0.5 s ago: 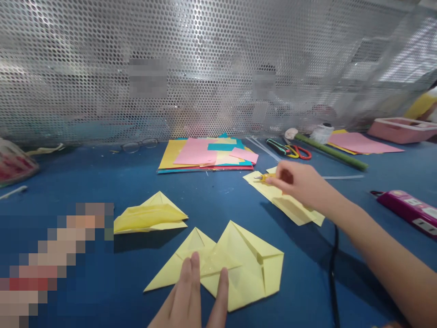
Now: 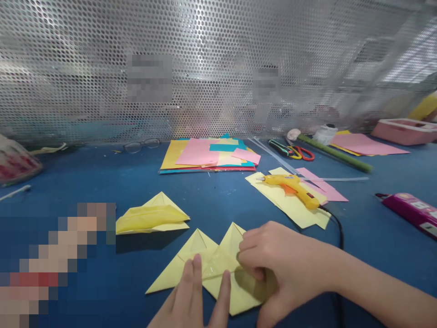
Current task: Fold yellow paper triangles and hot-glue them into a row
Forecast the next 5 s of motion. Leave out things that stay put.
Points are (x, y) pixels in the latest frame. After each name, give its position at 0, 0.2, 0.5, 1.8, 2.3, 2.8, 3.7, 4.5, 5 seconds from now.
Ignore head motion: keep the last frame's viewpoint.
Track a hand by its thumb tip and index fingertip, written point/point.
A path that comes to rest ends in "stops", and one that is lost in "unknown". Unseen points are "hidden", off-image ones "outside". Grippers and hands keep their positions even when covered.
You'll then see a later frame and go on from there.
joined pair of yellow paper triangles: (218, 266) (220, 266) (219, 264) (221, 256) (221, 256) (221, 256) (219, 258) (223, 257) (218, 250)
right hand: outside/(265, 279) (254, 317)/(262, 283) (257, 303)/(262, 282) (227, 244)/(240, 249) (226, 242)/(238, 248) (228, 242)/(235, 246) (220, 280)/(223, 254) (239, 291)/(223, 272) (237, 265)/(222, 254)

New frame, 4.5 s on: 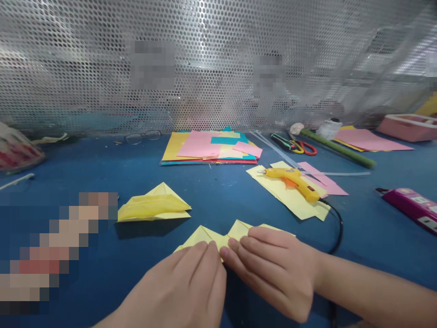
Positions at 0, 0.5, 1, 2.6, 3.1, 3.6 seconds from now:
joined pair of yellow paper triangles: (223, 243) (218, 237) (248, 178) (223, 266) (221, 258) (225, 255)
left hand: (209, 280)/(221, 264) (202, 255)/(208, 274) (207, 243)/(195, 176) (204, 264)/(198, 275) (204, 263)/(214, 247) (201, 265)/(224, 256)
right hand: (239, 273)/(223, 256) (238, 250)/(223, 240) (250, 191)/(252, 194) unknown

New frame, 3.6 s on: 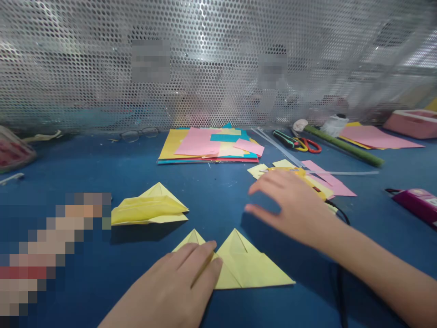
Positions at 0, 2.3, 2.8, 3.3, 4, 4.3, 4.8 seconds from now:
yellow hot glue gun: (300, 176) (253, 229) (244, 269) (237, 268) (248, 264) (241, 270) (242, 268)
joined pair of yellow paper triangles: (224, 266) hidden (215, 286) stops
right hand: (250, 207)/(253, 198) (254, 223)/(249, 222) (247, 256)/(243, 256) (245, 251)/(244, 253) (252, 245)/(249, 246) (245, 250)/(249, 258) (245, 250)/(248, 249)

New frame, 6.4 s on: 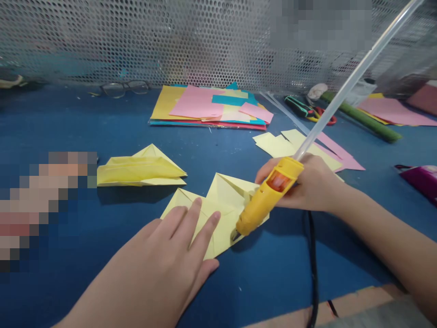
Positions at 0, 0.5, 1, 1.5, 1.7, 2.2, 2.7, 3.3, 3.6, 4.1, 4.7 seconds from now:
left hand: (218, 253)/(222, 217) (217, 254)/(222, 216) (217, 255)/(222, 218) (216, 257)/(222, 219) (218, 255)/(222, 218) (217, 257)/(223, 219) (216, 258)/(221, 219) (218, 256)/(222, 218) (215, 256)/(222, 217) (217, 255)/(209, 211) (215, 253)/(209, 210)
right hand: (260, 192)/(265, 192) (264, 189)/(269, 190) (264, 188)/(271, 192) (266, 187)/(273, 192) (267, 187)/(275, 192) (264, 187)/(268, 190) (267, 185)/(267, 186) (268, 187)/(275, 190) (267, 188)/(273, 191) (264, 188)/(258, 185) (261, 188)/(255, 185)

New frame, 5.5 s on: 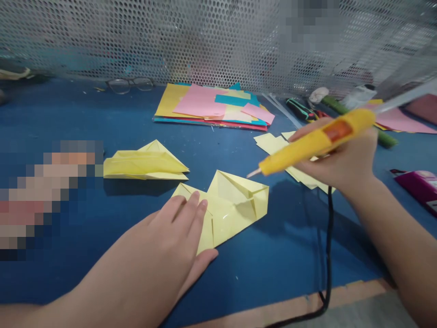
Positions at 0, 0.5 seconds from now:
yellow hot glue gun: (321, 141) (311, 141)
left hand: (212, 251)/(208, 210) (185, 246)/(210, 222)
right hand: (285, 148)/(295, 145) (306, 140)/(320, 152)

